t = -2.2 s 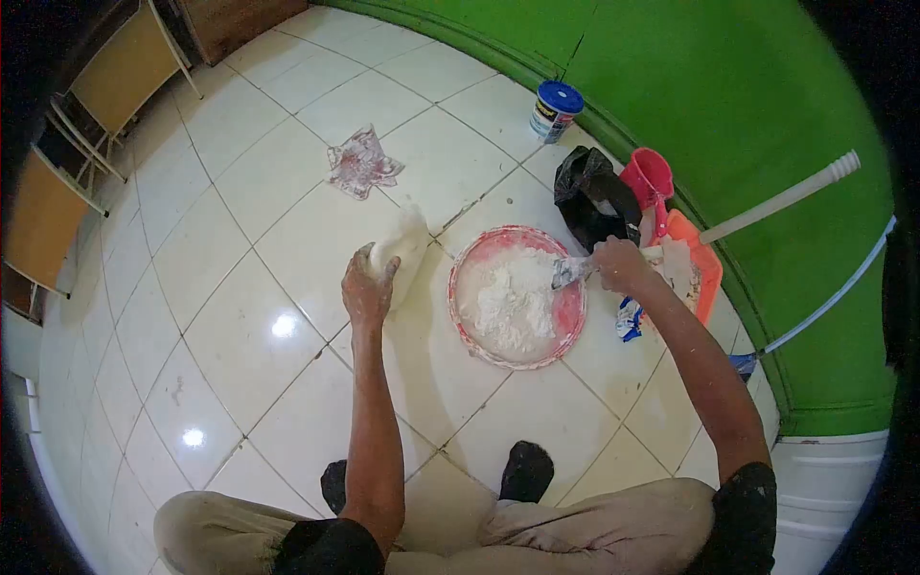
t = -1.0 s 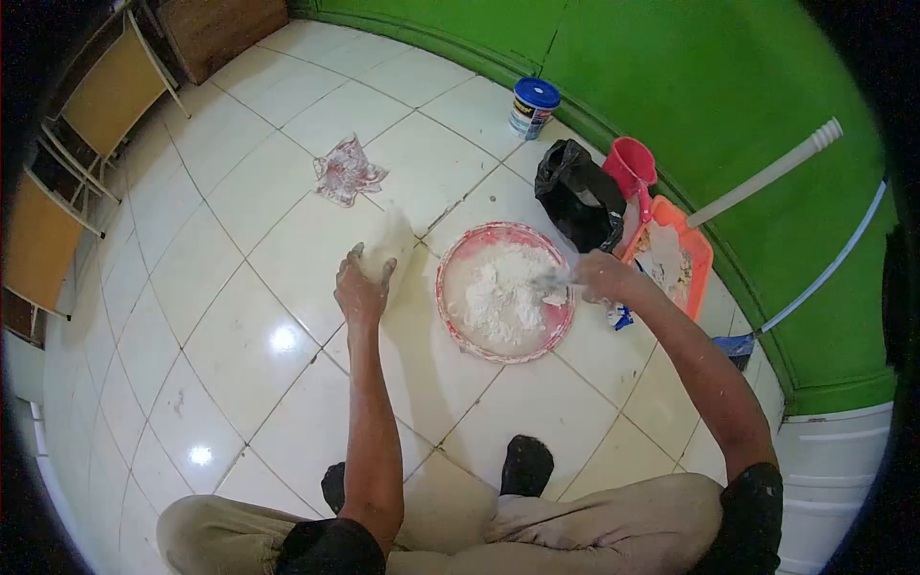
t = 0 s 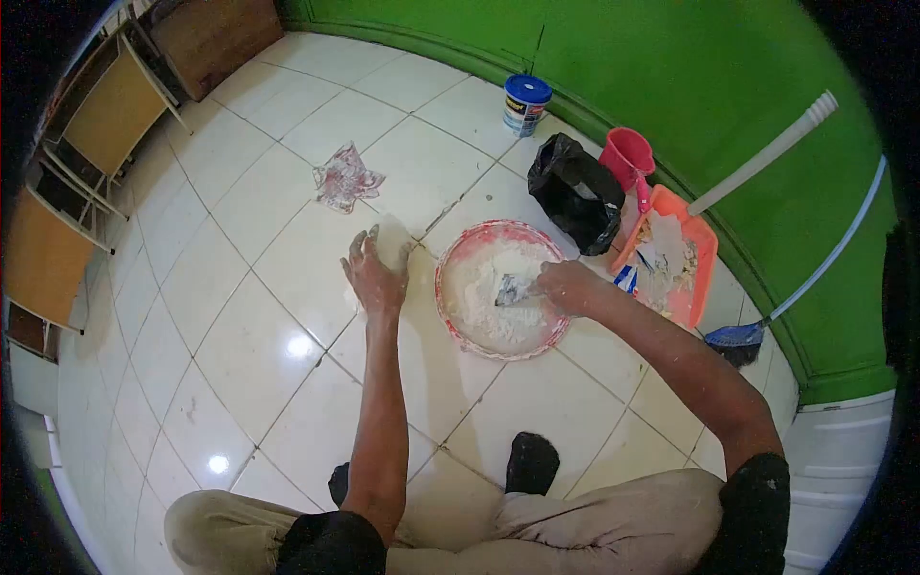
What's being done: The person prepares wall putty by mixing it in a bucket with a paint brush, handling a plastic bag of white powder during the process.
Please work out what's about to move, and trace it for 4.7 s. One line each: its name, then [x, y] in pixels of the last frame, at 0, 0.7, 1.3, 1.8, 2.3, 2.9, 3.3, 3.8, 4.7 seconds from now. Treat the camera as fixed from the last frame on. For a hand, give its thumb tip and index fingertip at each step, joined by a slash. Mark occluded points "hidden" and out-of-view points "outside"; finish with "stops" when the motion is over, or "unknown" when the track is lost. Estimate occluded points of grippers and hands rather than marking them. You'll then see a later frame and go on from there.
putty-covered mixing brush with white handle: [529, 289] [534, 288] [566, 280] [537, 286] [549, 289] [560, 286] [564, 293] [508, 298] [489, 267]
left hand: [405, 247]/[375, 228] [441, 282]/[431, 282] [438, 289]/[431, 285] stops
right hand: [552, 295]/[549, 292] [562, 290]/[550, 286] [592, 294]/[587, 284] [566, 298]/[559, 292] [577, 296]/[566, 289] [591, 288]/[570, 279] [585, 284]/[576, 283] [539, 290]/[514, 286] [508, 256]/[490, 253]

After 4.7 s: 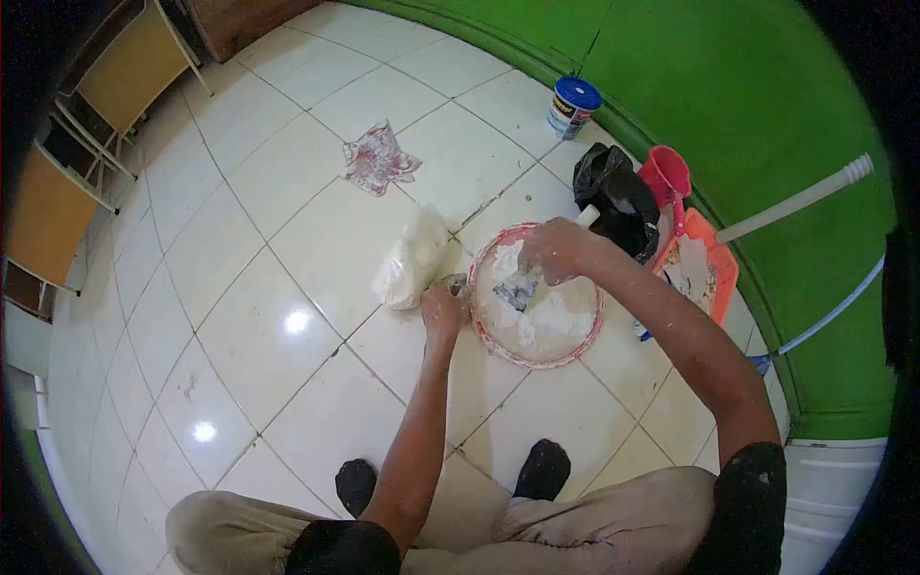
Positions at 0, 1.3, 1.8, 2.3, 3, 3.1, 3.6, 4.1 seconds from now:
putty-covered mixing brush with white handle: [532, 273] [552, 306] [539, 294] [534, 304] [540, 320] [536, 327] [565, 312] [589, 302]
right hand: [552, 265]/[533, 259] [542, 306]/[559, 308] [524, 286]/[547, 294] [524, 317]/[542, 315] [556, 341]/[551, 318] [559, 347]/[551, 326] [594, 327]/[581, 312] [614, 316]/[601, 299]

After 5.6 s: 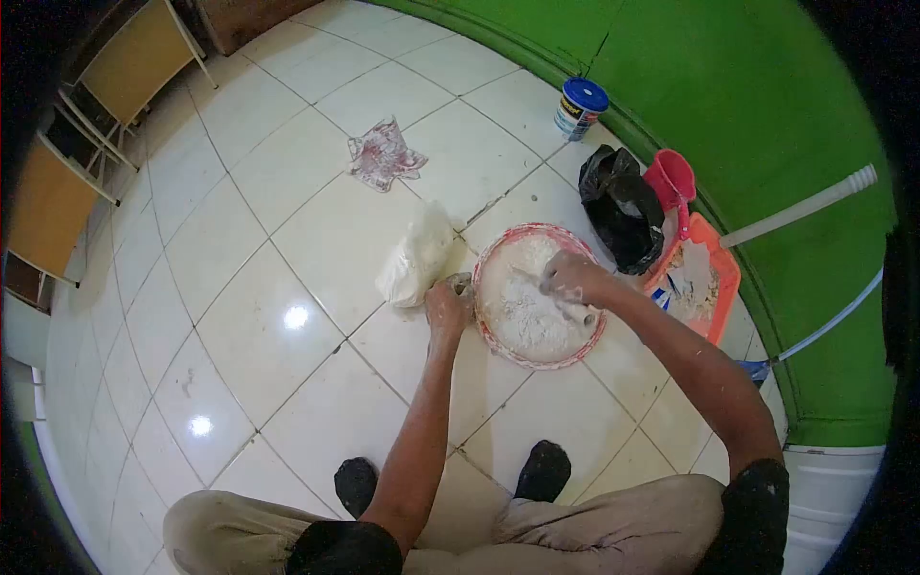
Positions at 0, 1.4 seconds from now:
pink bucket of white putty: [539, 296] [557, 310]
left hand: [472, 285]/[461, 283] [490, 323]/[478, 321]
right hand: [552, 287]/[563, 290] [541, 267]/[548, 274]

